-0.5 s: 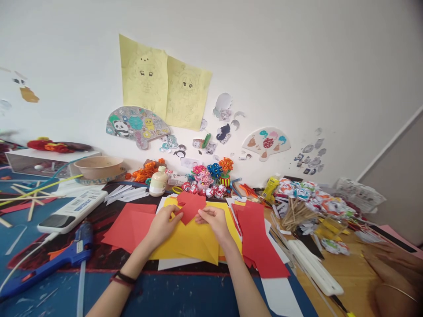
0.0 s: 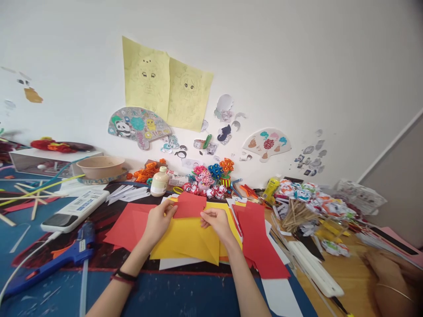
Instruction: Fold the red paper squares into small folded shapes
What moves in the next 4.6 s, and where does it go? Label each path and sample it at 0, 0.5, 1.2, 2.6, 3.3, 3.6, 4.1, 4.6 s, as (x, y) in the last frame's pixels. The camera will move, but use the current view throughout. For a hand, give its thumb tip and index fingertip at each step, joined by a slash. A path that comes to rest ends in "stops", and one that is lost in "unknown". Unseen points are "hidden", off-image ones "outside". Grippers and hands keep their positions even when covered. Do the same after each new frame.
folded red paper piece: (188, 209) (191, 200) stops
red paper square: (132, 226) (128, 224) (186, 209) (186, 219) (185, 220) (184, 220) (182, 230) (185, 228)
left hand: (175, 206)/(175, 208) (154, 216)/(153, 218) (198, 229)/(208, 219) (188, 212)/(187, 209) (188, 212)/(186, 211) (188, 210)/(187, 211) (182, 206)/(180, 216) (184, 207)/(181, 217)
right hand: (202, 212)/(202, 216) (203, 201)/(206, 208) (200, 203)/(196, 209) (192, 212)/(191, 218) (193, 210)/(192, 217) (194, 211)/(193, 218) (192, 217)/(192, 226) (195, 215)/(195, 223)

